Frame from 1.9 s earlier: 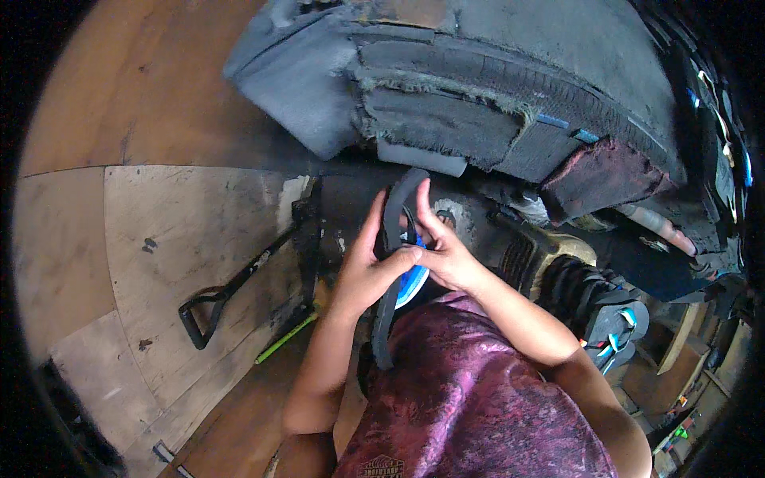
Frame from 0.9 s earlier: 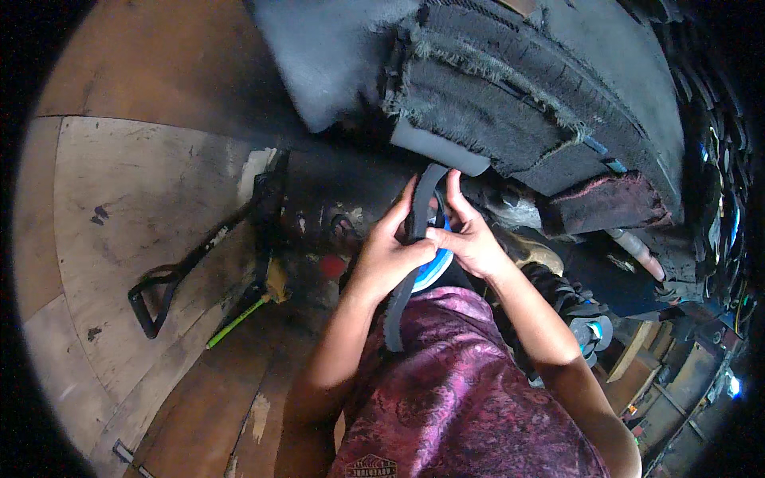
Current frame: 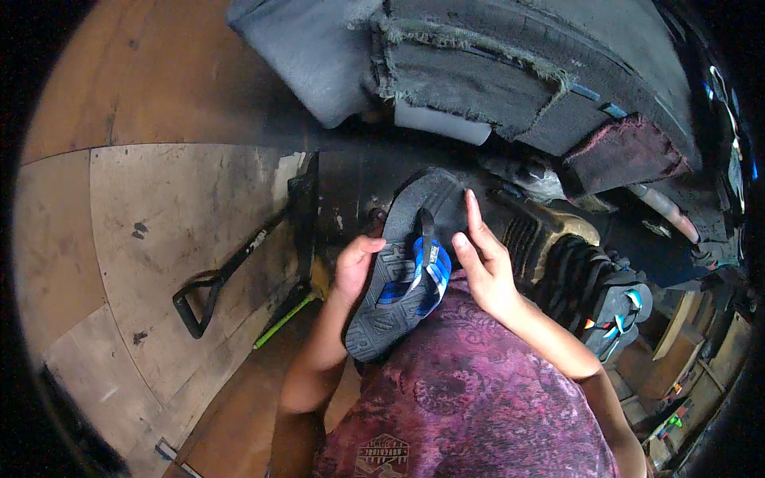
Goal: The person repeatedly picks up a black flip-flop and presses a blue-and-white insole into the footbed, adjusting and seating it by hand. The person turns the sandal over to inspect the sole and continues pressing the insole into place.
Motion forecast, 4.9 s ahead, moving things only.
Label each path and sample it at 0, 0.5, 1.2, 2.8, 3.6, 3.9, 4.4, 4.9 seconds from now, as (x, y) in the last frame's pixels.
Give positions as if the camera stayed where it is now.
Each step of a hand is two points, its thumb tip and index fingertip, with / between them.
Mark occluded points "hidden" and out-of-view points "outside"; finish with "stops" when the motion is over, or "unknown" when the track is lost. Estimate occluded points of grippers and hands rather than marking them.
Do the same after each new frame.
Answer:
black flip-flop with blue-and-white straps: (404, 265) (398, 275) (487, 94) (386, 237) (400, 243) (396, 241) (426, 219) (426, 207)
left hand: (366, 240)/(398, 236) (340, 232)/(415, 251) (460, 225)/(467, 173) (368, 323)/(353, 248) (380, 339)/(369, 275) (426, 218)/(399, 162) (455, 163)/(445, 141) (439, 171)/(411, 145)
right hand: (453, 242)/(464, 197) (458, 246)/(470, 212) (505, 221)/(512, 176) (419, 209)/(449, 175) (417, 225)/(448, 156) (405, 246)/(440, 152) (440, 187)/(433, 140) (423, 249)/(415, 168)

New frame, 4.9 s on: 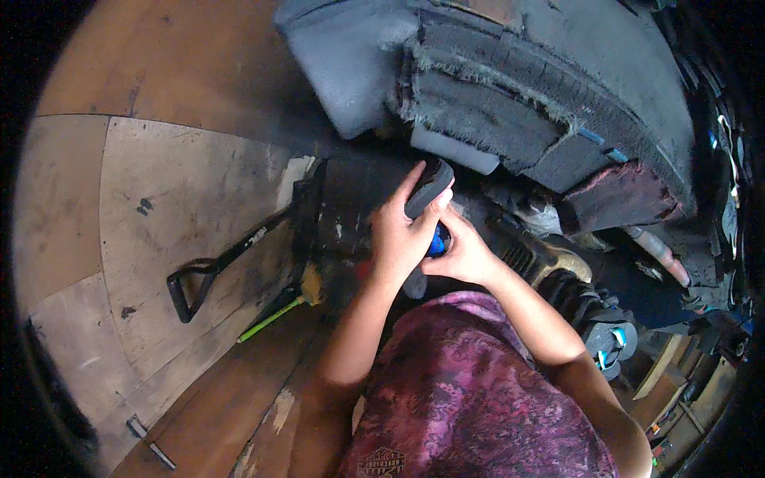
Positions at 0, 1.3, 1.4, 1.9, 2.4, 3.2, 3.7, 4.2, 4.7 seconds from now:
black flip-flop with blue-and-white straps: (428, 227) (428, 255) (437, 252) (436, 223) (423, 252) (435, 218) (450, 224) (434, 216) (449, 213)
left hand: (445, 194)/(421, 166) (439, 207)/(420, 170) (448, 196)/(434, 164) (443, 213)/(426, 166) (447, 187)/(436, 172) (452, 190)/(427, 166) (460, 177)/(439, 163) (447, 185)/(425, 170) (455, 189)/(448, 168)
right hand: (419, 266)/(422, 188) (431, 267)/(434, 174) (439, 253)/(437, 173) (438, 259)/(441, 188) (425, 274)/(416, 196) (426, 269)/(419, 205) (449, 251)/(440, 187) (428, 271)/(419, 200) (456, 245)/(446, 187)

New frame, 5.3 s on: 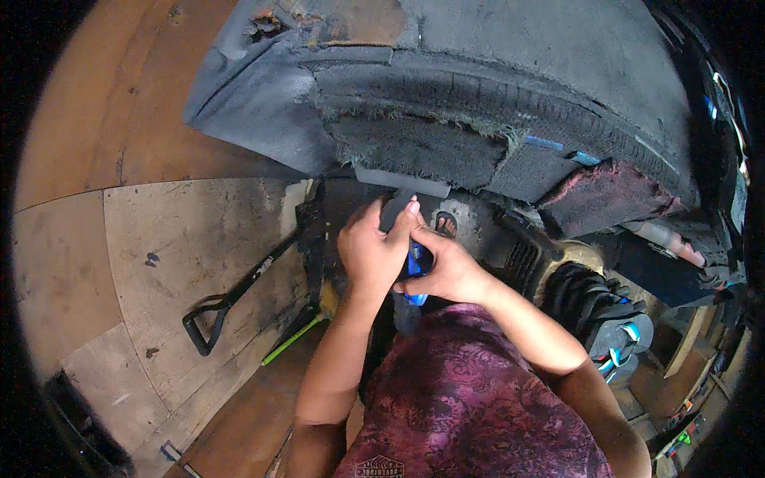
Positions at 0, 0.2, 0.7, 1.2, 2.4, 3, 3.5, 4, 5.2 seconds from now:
black flip-flop with blue-and-white straps: (408, 256) (427, 238) (395, 234) (415, 227) (385, 198) (462, 306) (445, 265) (392, 241) (401, 225)
left hand: (413, 207)/(396, 201) (429, 189)/(419, 187) (403, 232)/(386, 202) (421, 200)/(417, 193) (335, 313)/(305, 283) (393, 259)/(408, 231) (398, 232)/(401, 218) (398, 207)/(387, 197) (403, 210)/(386, 196)
right hand: (404, 288)/(401, 218) (425, 261)/(418, 196) (411, 275)/(388, 226) (426, 262)/(413, 202) (390, 325)/(424, 276) (485, 351)/(496, 277) (437, 305)/(454, 249) (386, 277)/(405, 222) (394, 260)/(409, 213)

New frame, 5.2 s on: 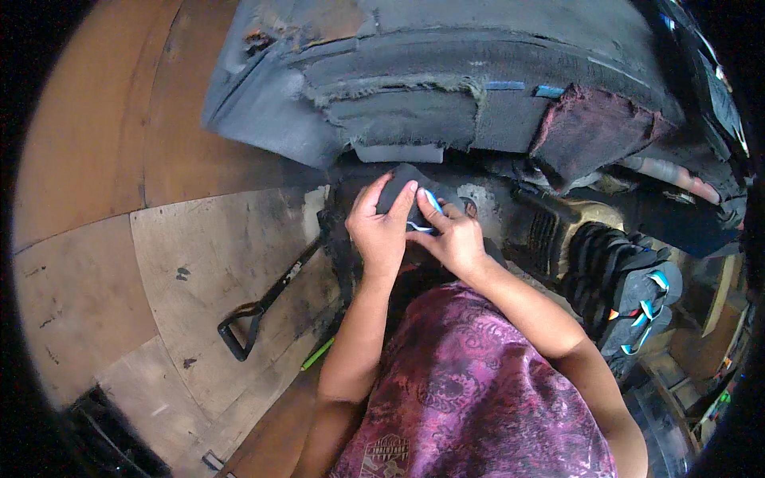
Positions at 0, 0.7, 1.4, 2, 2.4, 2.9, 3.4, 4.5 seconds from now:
black flip-flop with blue-and-white straps: (412, 203) (438, 191) (376, 215) (364, 267) (375, 289) (394, 278) (398, 237) (474, 136)
left hand: (410, 187)/(393, 177) (397, 188)/(389, 178) (316, 246)/(305, 231) (329, 348)/(307, 337) (349, 380)/(313, 334) (372, 341)/(342, 294) (392, 295)/(368, 241) (444, 241)/(438, 208)
right hand: (412, 239)/(418, 192) (446, 228)/(422, 181) (388, 252)/(350, 217) (392, 300)/(343, 298) (404, 334)/(362, 328) (436, 233)/(461, 205) (422, 195)/(422, 177) (475, 236)/(471, 197)

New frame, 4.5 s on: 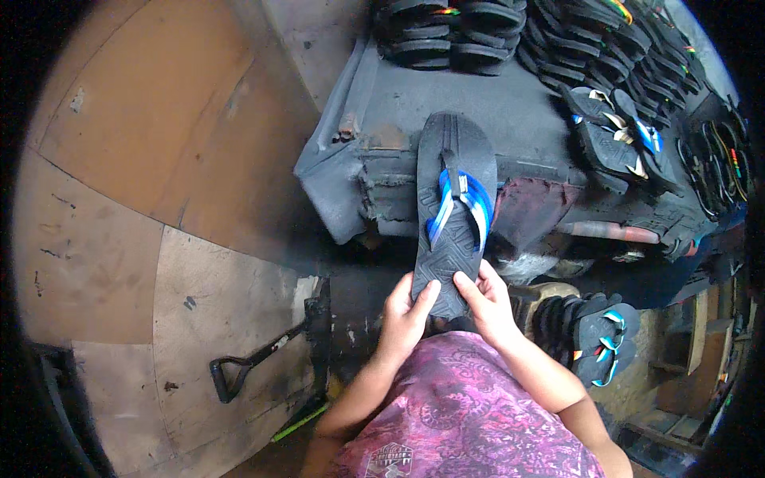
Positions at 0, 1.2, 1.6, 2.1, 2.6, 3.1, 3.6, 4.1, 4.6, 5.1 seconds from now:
black flip-flop with blue-and-white straps: (454, 215) (460, 216) (442, 296) (401, 265) (402, 267) (386, 282) (385, 276) (378, 286) (380, 290) (393, 282)
left hand: (435, 282)/(430, 264) (448, 307)/(446, 283) (399, 325)/(389, 288) (379, 269)/(371, 249) (394, 272)/(384, 253) (380, 299)/(361, 276) (389, 278)/(375, 259) (361, 312)/(342, 289) (349, 324)/(334, 302) (351, 289)/(359, 282)
right hand: (455, 277)/(452, 256) (492, 267)/(499, 238) (513, 292)/(499, 279) (454, 257)/(439, 254) (445, 257)/(427, 255) (429, 260)/(409, 260) (425, 262)/(403, 261) (424, 264)/(402, 263) (427, 260)/(415, 257) (419, 281)/(422, 265)

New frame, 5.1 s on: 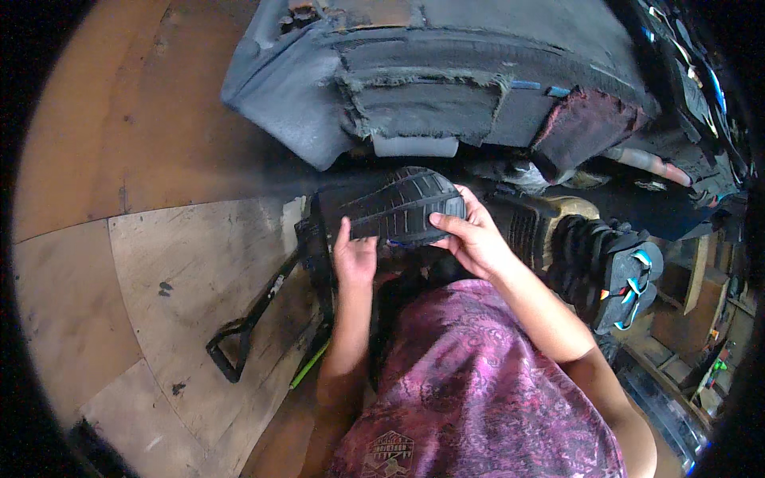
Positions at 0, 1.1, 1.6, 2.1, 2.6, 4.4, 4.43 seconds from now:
black flip-flop with blue-and-white straps: (397, 209) (412, 194) (418, 197) (470, 216) (443, 231) (411, 213) (409, 214)
left hand: (344, 220)/(353, 208) (379, 192)/(386, 187) (371, 176)/(363, 163) (412, 182)/(413, 170) (399, 250)/(389, 224) (390, 190)/(383, 177) (389, 194)/(381, 181)
right hand: (435, 213)/(436, 189) (417, 203)/(431, 177) (451, 228)/(466, 195) (518, 267)/(534, 220) (479, 212)/(470, 200) (438, 184)/(424, 175) (437, 182)/(422, 175)

